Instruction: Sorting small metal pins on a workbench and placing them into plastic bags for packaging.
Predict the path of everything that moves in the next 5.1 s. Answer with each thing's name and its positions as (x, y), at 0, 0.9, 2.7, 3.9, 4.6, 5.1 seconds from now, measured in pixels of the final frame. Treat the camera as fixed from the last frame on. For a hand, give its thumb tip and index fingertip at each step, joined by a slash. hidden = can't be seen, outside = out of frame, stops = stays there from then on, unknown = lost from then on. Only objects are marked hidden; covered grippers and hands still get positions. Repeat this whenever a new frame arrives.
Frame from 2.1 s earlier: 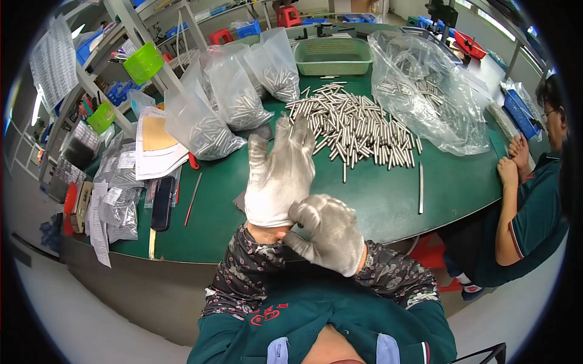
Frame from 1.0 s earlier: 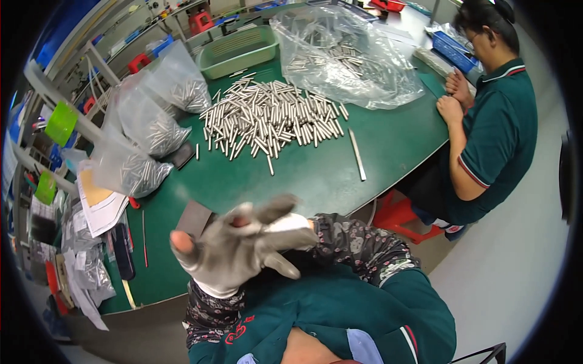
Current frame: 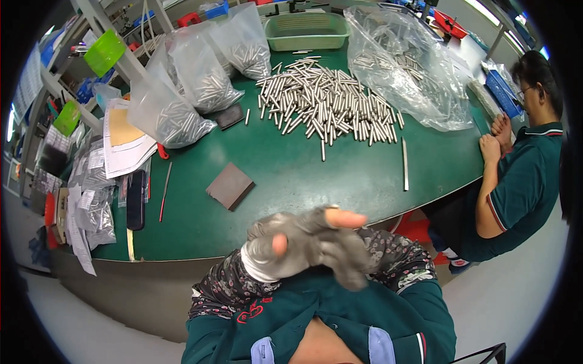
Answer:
row of metal pins: hidden hidden (314, 159) (327, 197) (318, 201) (313, 202)
left hand: (230, 235)/(332, 221) (216, 182)/(195, 154) (311, 178)/(308, 143) (301, 222)/(314, 195) (307, 221)/(307, 187) (306, 217)/(294, 189)
right hand: (270, 236)/(269, 234) (320, 224)/(325, 190) (313, 172)/(319, 143) (337, 205)/(342, 190) (332, 210)/(335, 197) (328, 208)/(328, 192)

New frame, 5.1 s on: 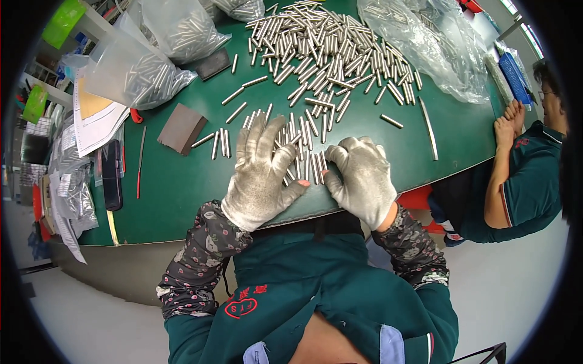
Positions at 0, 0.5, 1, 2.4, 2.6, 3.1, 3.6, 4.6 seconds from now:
row of metal pins: (314, 168) (323, 168) (311, 163) (321, 181) (310, 179) (303, 181) (302, 187) (299, 184)
left hand: (305, 186)/(291, 153) (304, 187)/(304, 153) (298, 182)/(296, 139) (285, 183)/(280, 164) (293, 183)/(286, 171) (258, 199)/(258, 183) (263, 175)/(253, 145) (255, 209)/(251, 181)
right hand: (331, 176)/(332, 157) (351, 173)/(334, 162) (310, 182)/(313, 143) (317, 198)/(311, 166) (305, 198)/(303, 156) (299, 201)/(297, 164) (309, 219)/(297, 165) (301, 210)/(287, 180)

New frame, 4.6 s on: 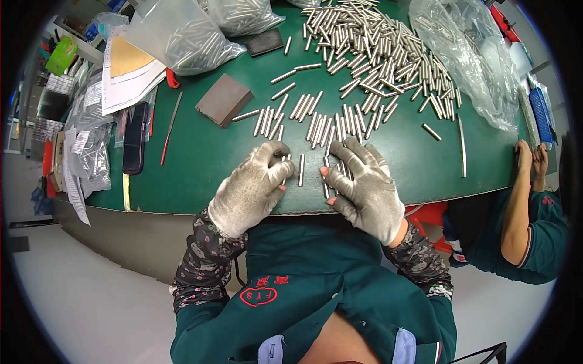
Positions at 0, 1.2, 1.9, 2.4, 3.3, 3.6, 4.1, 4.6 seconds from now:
left hand: (288, 195)/(290, 166) (318, 208)/(316, 156) (311, 204)/(315, 164) (268, 183)/(284, 168) (315, 208)/(315, 167) (324, 200)/(318, 157) (344, 148)/(339, 99) (362, 157)/(370, 112)
right hand: (334, 204)/(326, 171) (345, 205)/(347, 161) (341, 207)/(347, 162) (372, 203)/(380, 154) (342, 215)/(348, 163) (381, 136)/(381, 114) (361, 144)/(370, 110) (372, 157)/(376, 122)

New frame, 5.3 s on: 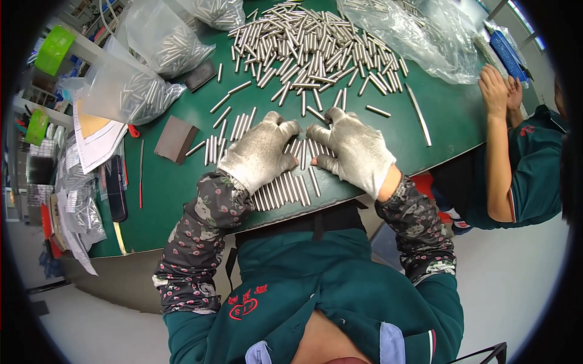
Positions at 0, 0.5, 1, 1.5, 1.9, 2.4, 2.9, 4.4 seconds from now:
row of metal pins: (281, 192) (281, 192) (297, 188) (295, 188) (295, 188) (305, 185) (314, 181) (322, 182)
left hand: (293, 165)/(294, 132) (294, 159)/(307, 141) (287, 158)/(295, 138) (281, 163)/(276, 135) (267, 133)/(270, 112) (330, 207)/(334, 153) (335, 210)/(350, 163) (355, 133)/(360, 122)
right hand: (319, 163)/(311, 131) (336, 163)/(327, 139) (328, 197)/(320, 159) (297, 153)/(294, 133) (286, 139)/(289, 118) (355, 149)/(349, 134) (362, 185)/(360, 149) (389, 161)/(384, 147)

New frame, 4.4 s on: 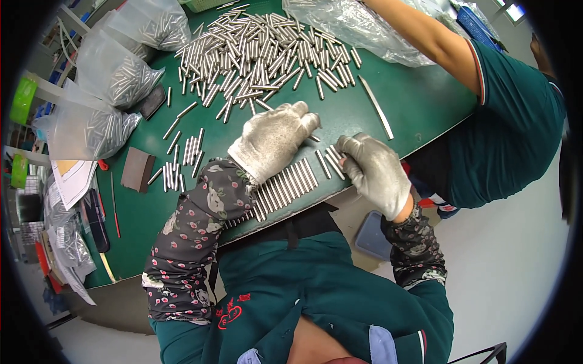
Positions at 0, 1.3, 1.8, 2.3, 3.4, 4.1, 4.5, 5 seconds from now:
row of metal pins: (278, 193) (306, 187) (302, 188) (307, 185) (319, 173) (312, 178) (314, 181) (326, 176)
small bunch of metal pins: hidden (337, 79) (316, 88) (348, 128) hidden hidden hidden hidden
left hand: (306, 137)/(310, 125) (327, 212)/(347, 169) (329, 212)/(349, 168) (327, 211)/(349, 167) (331, 202)/(342, 128) (301, 223)/(311, 145) (316, 221)/(331, 150) (338, 196)/(351, 141)
right hand: (347, 161)/(340, 147) (380, 94)/(381, 83) (316, 95)/(315, 80) (353, 136)/(347, 121) (347, 183)/(361, 141) (351, 188)/(368, 144) (354, 192)/(367, 141) (369, 168)/(373, 151)

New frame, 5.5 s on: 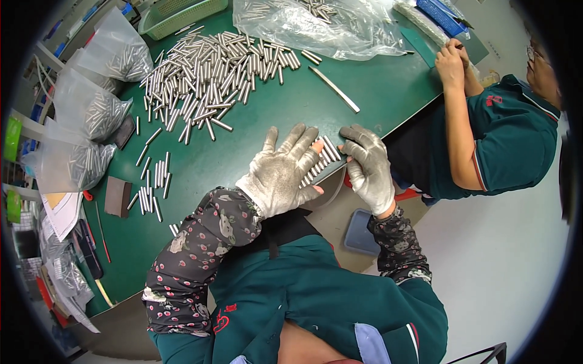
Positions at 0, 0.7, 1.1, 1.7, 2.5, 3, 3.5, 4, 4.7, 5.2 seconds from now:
row of metal pins: (296, 180) (276, 187) (261, 192) (249, 200) (236, 209) stops
small bunch of metal pins: (161, 172) (161, 172) (161, 172) (161, 172) (160, 177) (169, 170) (173, 171) (178, 162) (173, 162) (173, 179)
small bunch of metal pins: (147, 200) (147, 200) (147, 200) (147, 200) (152, 200) (155, 196) (152, 188) (155, 179) (156, 177) (147, 193)
left hand: (318, 194)/(316, 142) (282, 220)/(270, 161) (222, 238)/(201, 174) (197, 263)/(154, 209) (185, 205)/(153, 188) (177, 198)/(153, 185) (171, 189)/(154, 175) (170, 180)/(162, 171) (167, 181)/(162, 169) (155, 200)/(142, 183)
right hand: (351, 161)/(345, 149) (342, 160)/(342, 146) (345, 162)/(348, 137) (236, 238)/(202, 197) (183, 180)/(178, 174) (186, 156)/(169, 157) (186, 163)/(170, 165) (178, 158)/(184, 140) (180, 167)/(175, 150) (187, 190)/(166, 158)

